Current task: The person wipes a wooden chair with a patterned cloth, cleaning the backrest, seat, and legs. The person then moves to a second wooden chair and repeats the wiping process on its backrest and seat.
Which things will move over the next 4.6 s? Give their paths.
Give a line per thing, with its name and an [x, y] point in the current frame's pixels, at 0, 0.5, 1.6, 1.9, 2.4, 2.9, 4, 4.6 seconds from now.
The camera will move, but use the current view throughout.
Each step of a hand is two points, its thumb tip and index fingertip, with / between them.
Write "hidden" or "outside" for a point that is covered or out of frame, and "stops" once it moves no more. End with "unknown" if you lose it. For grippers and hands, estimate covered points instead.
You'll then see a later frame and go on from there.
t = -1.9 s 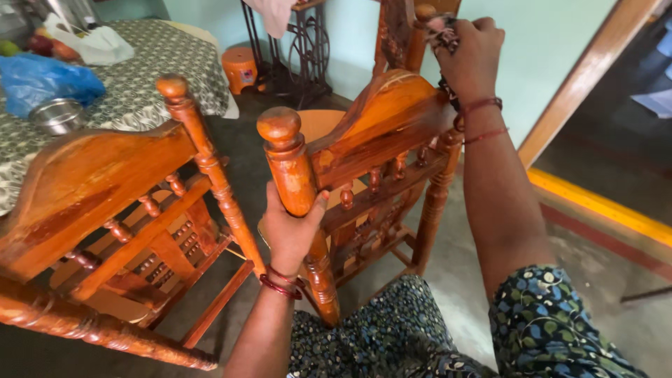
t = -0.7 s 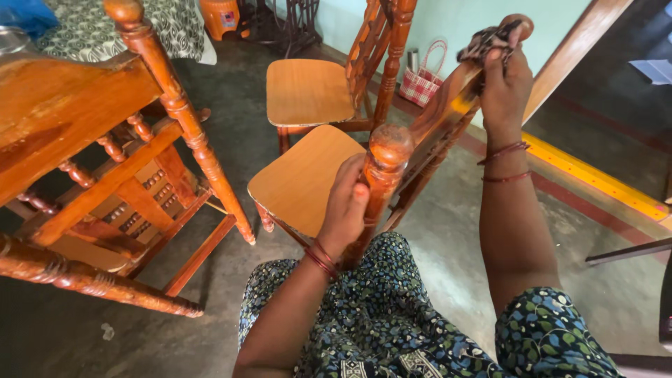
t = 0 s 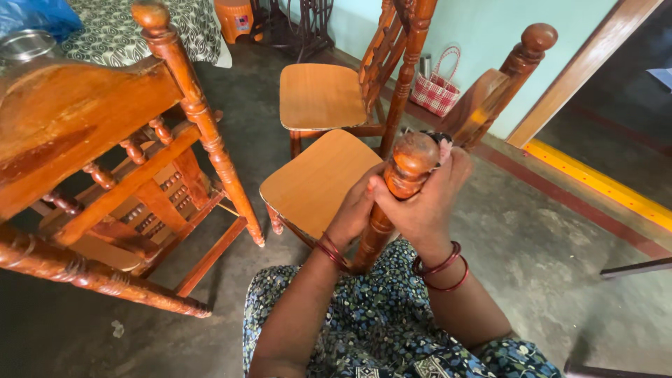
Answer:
carved wooden chair: [362, 189] [387, 185] [391, 176] [381, 180] [383, 178] [380, 182] [360, 173] [360, 173]
dark patterned cloth: [441, 142] [479, 118] [557, 41] [548, 46] hidden hidden [327, 204] [385, 192]
left hand: [373, 178]/[392, 165] [316, 218]/[320, 204] [349, 242]/[344, 241] [362, 259]/[353, 254] [321, 226]/[304, 212] [302, 233]/[275, 214] [327, 226]/[312, 212] [329, 224]/[313, 210]
right hand: [373, 183]/[442, 139] [431, 168]/[497, 124] [520, 59]/[545, 34] [518, 54]/[539, 35] [523, 57]/[540, 46] [537, 57]/[540, 63] [331, 223]/[325, 207] [371, 206]/[376, 195]

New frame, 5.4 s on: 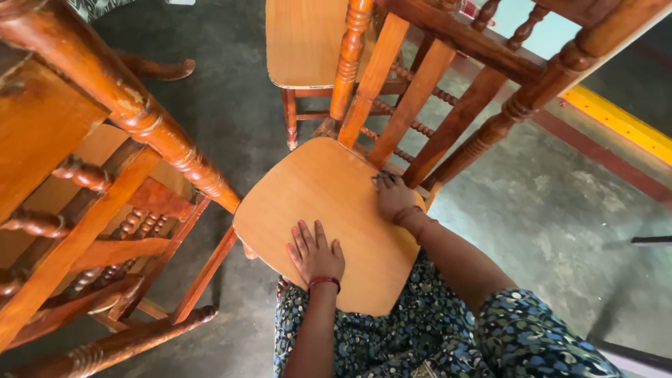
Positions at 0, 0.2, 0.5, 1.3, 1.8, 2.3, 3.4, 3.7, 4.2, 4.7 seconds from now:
dark patterned cloth: [386, 178] [423, 202] [366, 232] [422, 157] [421, 63] [393, 137] [359, 128] [353, 164] [368, 53] [356, 157]
left hand: [336, 241]/[314, 221] [335, 240]/[314, 220] [338, 237]/[315, 218] [365, 227]/[345, 204] stops
right hand: [379, 192]/[375, 177] [401, 212]/[409, 206] [359, 244]/[355, 231] [408, 171]/[418, 150] [410, 100]/[416, 74] [381, 155]/[381, 133] [360, 149]/[362, 132] [355, 176]/[357, 166] [374, 85]/[367, 59] [358, 171]/[351, 158]

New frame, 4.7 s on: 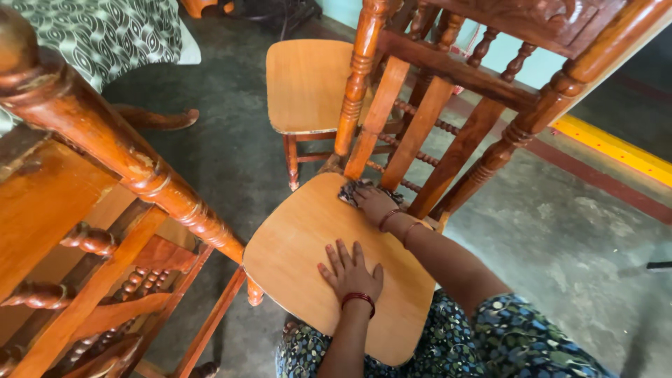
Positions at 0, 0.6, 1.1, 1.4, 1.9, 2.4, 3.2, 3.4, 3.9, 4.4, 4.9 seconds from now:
dark patterned cloth: [359, 192] [429, 42] [446, 140] [414, 191] [577, 63] [487, 148] [497, 146] [485, 155] [473, 174] [469, 182] [434, 213]
right hand: [362, 206]/[354, 194] [424, 78]/[419, 56] [429, 166]/[439, 142] [405, 213]/[409, 192] [524, 92]/[564, 58] [455, 165]/[473, 144] [479, 138]/[521, 132] [477, 141]/[493, 136] [450, 171]/[488, 174] [450, 182]/[483, 186] [425, 221]/[431, 215]

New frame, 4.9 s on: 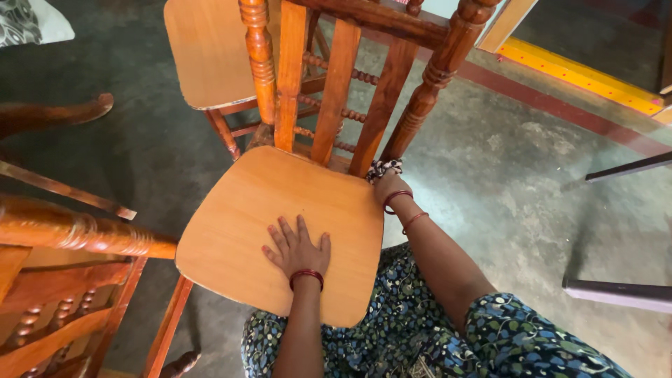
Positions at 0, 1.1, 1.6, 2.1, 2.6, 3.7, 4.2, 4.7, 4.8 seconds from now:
carved wooden chair: [320, 166] [308, 167] [310, 171] [309, 174] [313, 173] [309, 172] stops
dark patterned cloth: [384, 169] [335, 201] [300, 226] [234, 143] [249, 154] [261, 168] [306, 247] [240, 226] [232, 213]
left hand: [326, 236]/[297, 217] [234, 226]/[189, 207] [255, 227]/[218, 214] [286, 241]/[254, 228] [285, 242]/[253, 229] [282, 239]/[249, 226] [273, 247]/[250, 233] [250, 242]/[231, 232] [254, 241]/[228, 232]
right hand: [376, 179]/[382, 171] [335, 212]/[341, 191] [302, 246]/[301, 218] [242, 158]/[234, 141] [256, 166]/[250, 157] [276, 192]/[273, 167] [325, 281]/[308, 254] [250, 271]/[230, 251] [246, 253]/[226, 234]

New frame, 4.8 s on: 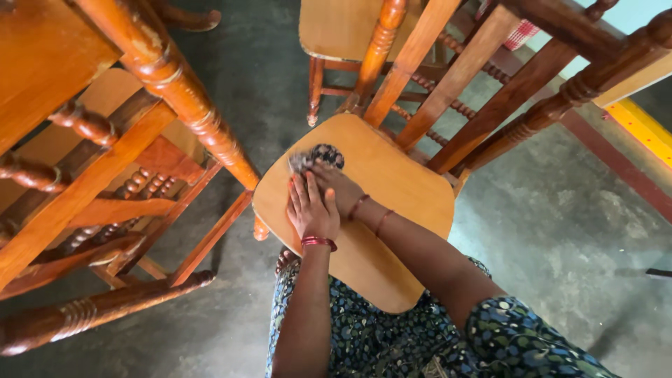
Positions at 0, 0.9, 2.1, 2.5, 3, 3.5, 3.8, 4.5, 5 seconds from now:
dark patterned cloth: [318, 159] [394, 203] [401, 148] [434, 28] [407, 89] outside [532, 16] [446, 146] outside
left hand: [330, 191]/[309, 174] [369, 208]/[351, 184] [375, 208]/[361, 184] stops
right hand: [315, 199]/[305, 174] [378, 231]/[383, 208] [402, 159]/[399, 136] [449, 59]/[440, 30] [396, 104]/[393, 82] [468, 0]/outside [537, 40]/[548, 9] [447, 165]/[453, 145] [552, 10]/outside

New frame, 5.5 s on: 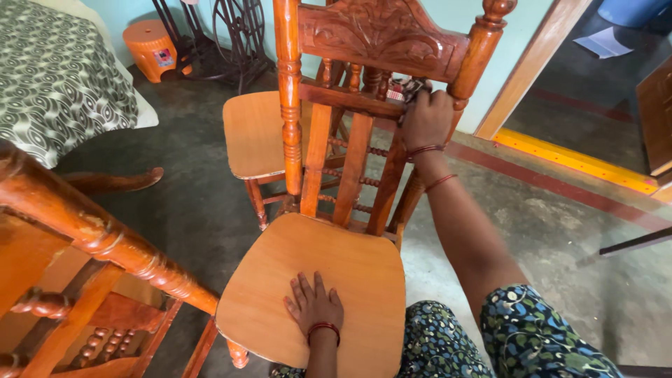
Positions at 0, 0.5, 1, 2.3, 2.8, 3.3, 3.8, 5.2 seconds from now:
carved wooden chair: [340, 226] [341, 221] [342, 226] [338, 223] [337, 222] [337, 221] [339, 217] [341, 210]
dark patterned cloth: [414, 90] [323, 39] [423, 32] [454, 75] [410, 171] [395, 192] [374, 150] [330, 214]
right hand: [413, 101]/[419, 84] [338, 46]/[323, 29] [430, 60]/[424, 30] [452, 52]/[477, 45] [406, 157]/[425, 147] [389, 178]/[402, 177] [359, 168]/[379, 145] [334, 225]/[329, 211]

